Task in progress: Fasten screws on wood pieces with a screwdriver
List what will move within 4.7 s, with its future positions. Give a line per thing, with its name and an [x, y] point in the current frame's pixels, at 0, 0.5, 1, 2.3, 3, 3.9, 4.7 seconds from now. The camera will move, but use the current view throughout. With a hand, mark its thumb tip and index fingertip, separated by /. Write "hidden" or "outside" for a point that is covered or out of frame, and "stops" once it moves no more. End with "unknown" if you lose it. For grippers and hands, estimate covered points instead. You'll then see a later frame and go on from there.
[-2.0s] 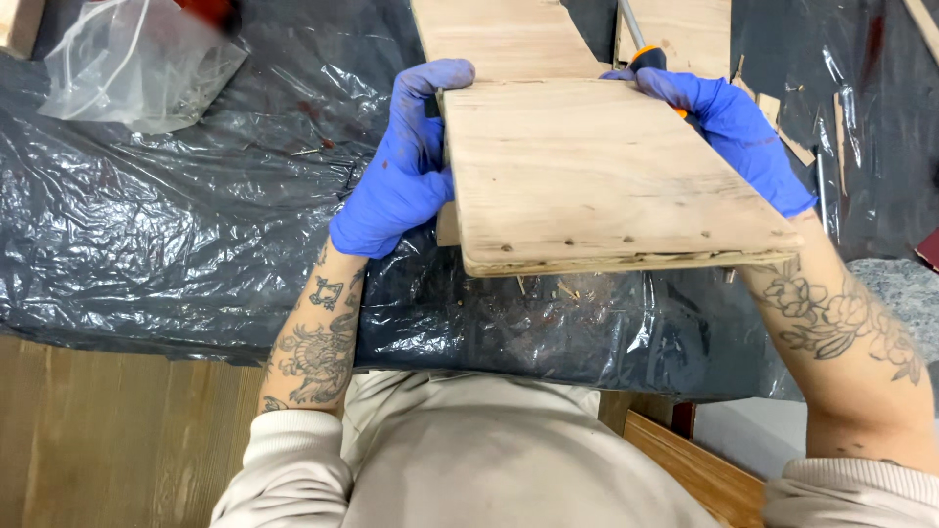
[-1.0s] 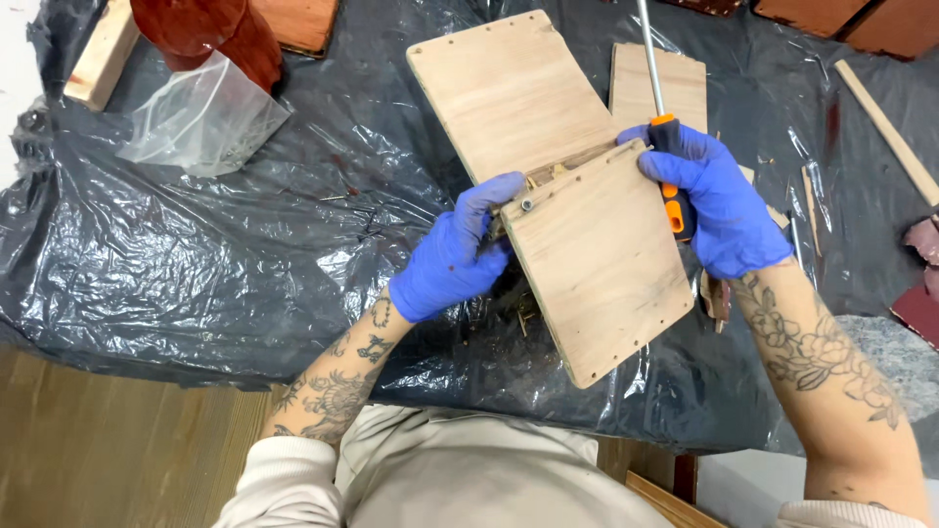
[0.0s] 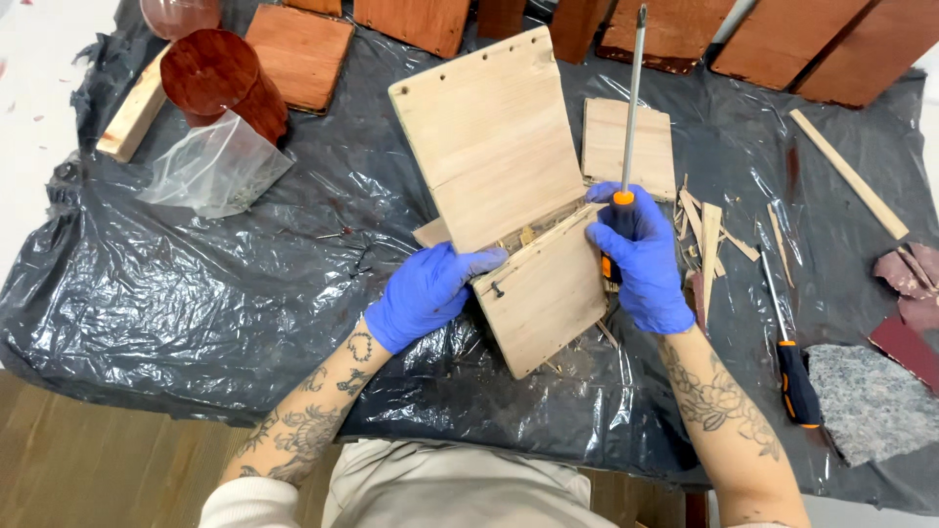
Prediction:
L-shaped joined plywood panels: [491, 147] [487, 168] [523, 178] [648, 253] [634, 250] [623, 252] [619, 242]
single plywood panel with screw holes: [546, 293] [534, 288] [548, 273] [632, 323] [631, 313] [622, 313] [614, 314]
long screwdriver with orange and black handle: [624, 197] [615, 223] [570, 302] [634, 384] [623, 380] [612, 384] [611, 390]
left hand: [469, 286]/[492, 255] [470, 281]/[498, 263] [484, 286]/[519, 273] [567, 333]/[595, 335] [558, 326]/[589, 336] [558, 332]/[582, 336] [551, 319]/[578, 326]
right hand: [582, 227]/[594, 193] [575, 229]/[594, 224] [516, 310]/[523, 300] [566, 367]/[585, 370] [557, 362]/[574, 369] [544, 365]/[571, 362] [575, 355]/[574, 364]

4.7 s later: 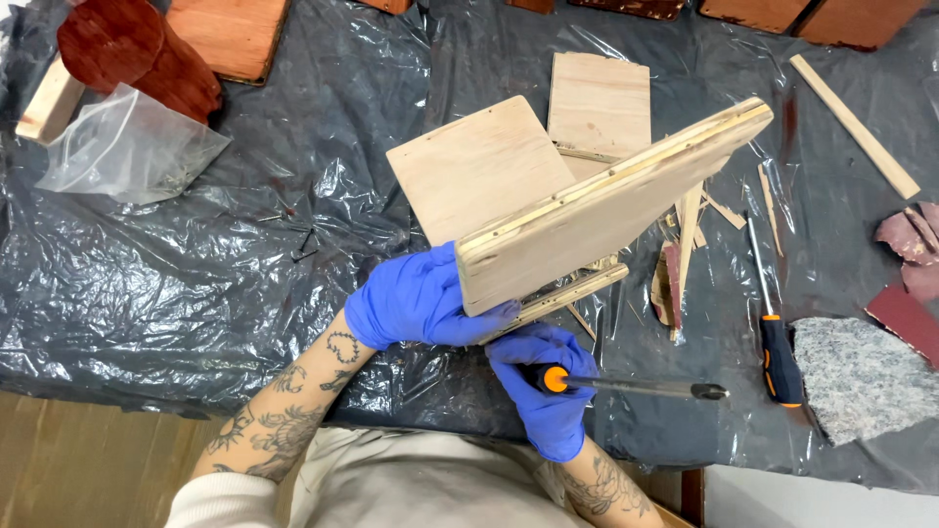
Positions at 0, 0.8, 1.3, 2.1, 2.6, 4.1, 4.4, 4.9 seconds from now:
L-shaped joined plywood panels: [565, 217] [579, 225] [584, 226] [582, 223] [580, 225] [507, 158] [443, 136] [448, 139]
single plywood panel with screw holes: [565, 298] [584, 291] [582, 296] [578, 293] [576, 295] [518, 274] [489, 264] [479, 261]
long screwdriver with orange and black handle: [559, 380] [581, 364] [584, 367] [568, 375] [570, 369] [545, 304] [534, 278] [516, 290]
left hand: [495, 304]/[517, 313] [514, 317]/[532, 320] [513, 318]/[530, 324] [504, 310]/[528, 316] [505, 316]/[526, 321] [461, 289]/[487, 273] [451, 279]/[468, 252] [425, 282]/[443, 261]
right hand: [522, 342]/[520, 353] [516, 351]/[537, 350] [495, 363]/[543, 343] [496, 349]/[527, 361] [496, 347]/[523, 360] [468, 322]/[496, 306] [463, 303]/[487, 282] [445, 316]/[467, 296]

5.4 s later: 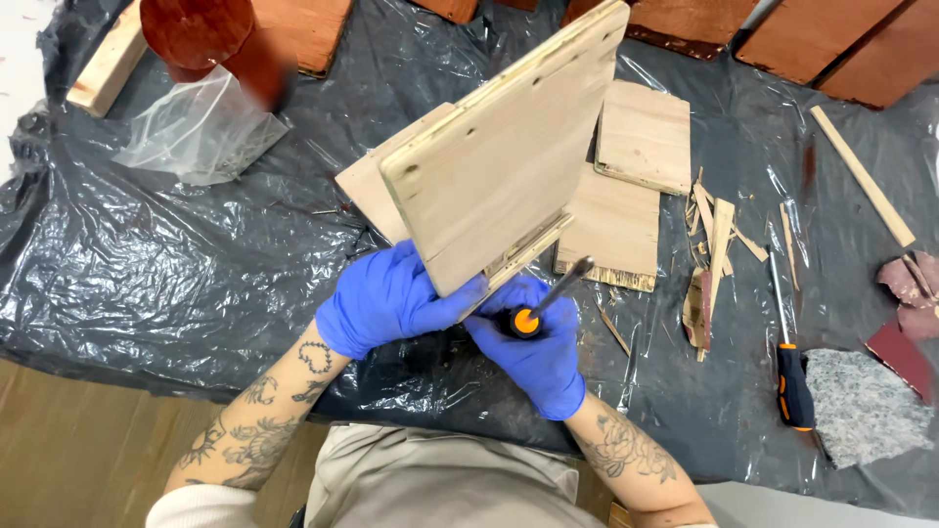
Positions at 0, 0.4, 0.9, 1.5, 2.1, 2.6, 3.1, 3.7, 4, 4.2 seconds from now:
L-shaped joined plywood panels: [499, 164] [500, 126] [539, 133] [493, 123] [445, 128] [455, 128] [514, 153] [524, 196] [520, 219] [505, 222]
single plywood panel with screw holes: [521, 261] [542, 230] [565, 214] [559, 220] [542, 215] [545, 214] [547, 224] [538, 264] [566, 240] [580, 226]
long screwdriver with orange and black handle: [528, 318] [557, 288] [578, 273] [553, 276] [547, 271] [554, 263] [571, 260] [583, 269] [607, 264] [626, 256]
left hand: [453, 284]/[483, 289] [485, 255]/[512, 247] [514, 249]/[544, 234] [491, 254]/[515, 239] [465, 265]/[477, 255] [444, 250]/[453, 221] [418, 208]/[453, 182] [408, 187]/[420, 183] [433, 211]/[438, 175] [464, 194]/[446, 118]
right hand: [470, 312]/[477, 301] [505, 274]/[514, 273] [526, 264]/[532, 261] [513, 271]/[525, 266] [508, 269]/[522, 267] [515, 272]/[530, 267] [533, 269]/[544, 268] [543, 280]/[558, 277] [558, 273]/[576, 275] [571, 267]/[592, 267]

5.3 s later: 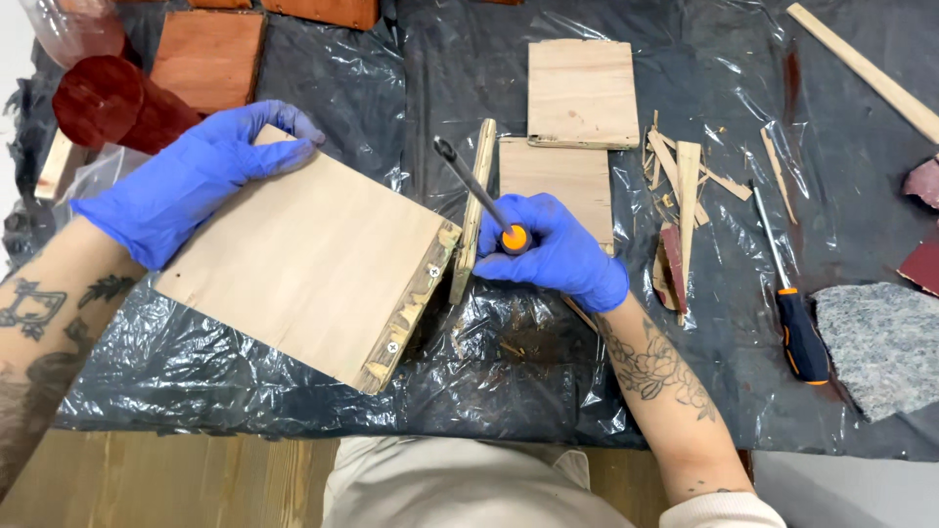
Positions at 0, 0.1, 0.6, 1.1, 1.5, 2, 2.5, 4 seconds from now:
L-shaped joined plywood panels: [311, 261] [314, 275] [330, 306] [332, 336] [335, 338] [340, 341] [345, 342] [404, 288]
single plywood panel with screw holes: [472, 213] [469, 216] [472, 206] [469, 222] [467, 222] [470, 231] [482, 223] [492, 229]
long screwdriver with orange and black handle: [512, 236] [506, 247] [513, 245] [500, 264] [496, 262] [505, 259] [519, 254] [529, 270]
left hand: [316, 148]/[313, 145] [309, 165]/[305, 162] [299, 201]/[291, 211] [333, 250]/[310, 244] [333, 249]/[311, 244] [342, 256]/[314, 264] [313, 249]/[312, 217] [343, 322]/[344, 282]
right hand: [474, 269]/[492, 252] [468, 280]/[485, 262] [475, 279]/[489, 262] [472, 297]/[482, 280] [468, 301]/[478, 282] [478, 299]/[487, 278] [500, 305]/[500, 279] [507, 310]/[513, 295]

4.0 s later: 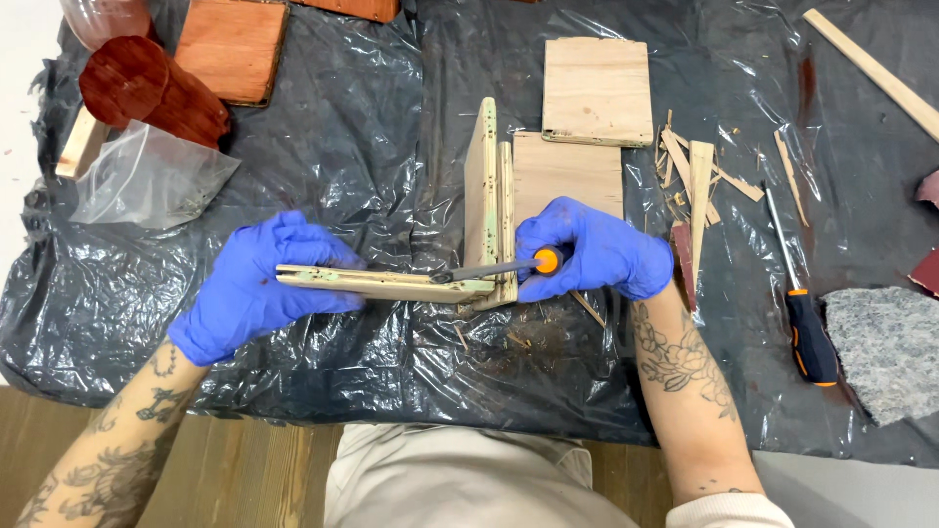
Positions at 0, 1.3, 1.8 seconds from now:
L-shaped joined plywood panels: [418, 276] [413, 263] [413, 209]
single plywood panel with screw holes: [508, 220] [479, 228] [492, 231]
long screwdriver with orange and black handle: [543, 261] [517, 273] [524, 275]
left hand: [358, 306]/[360, 266] [313, 300]/[326, 289] [346, 293]/[335, 284]
right hand: [520, 300]/[526, 285] [493, 307]/[504, 298] [501, 309]/[506, 299]

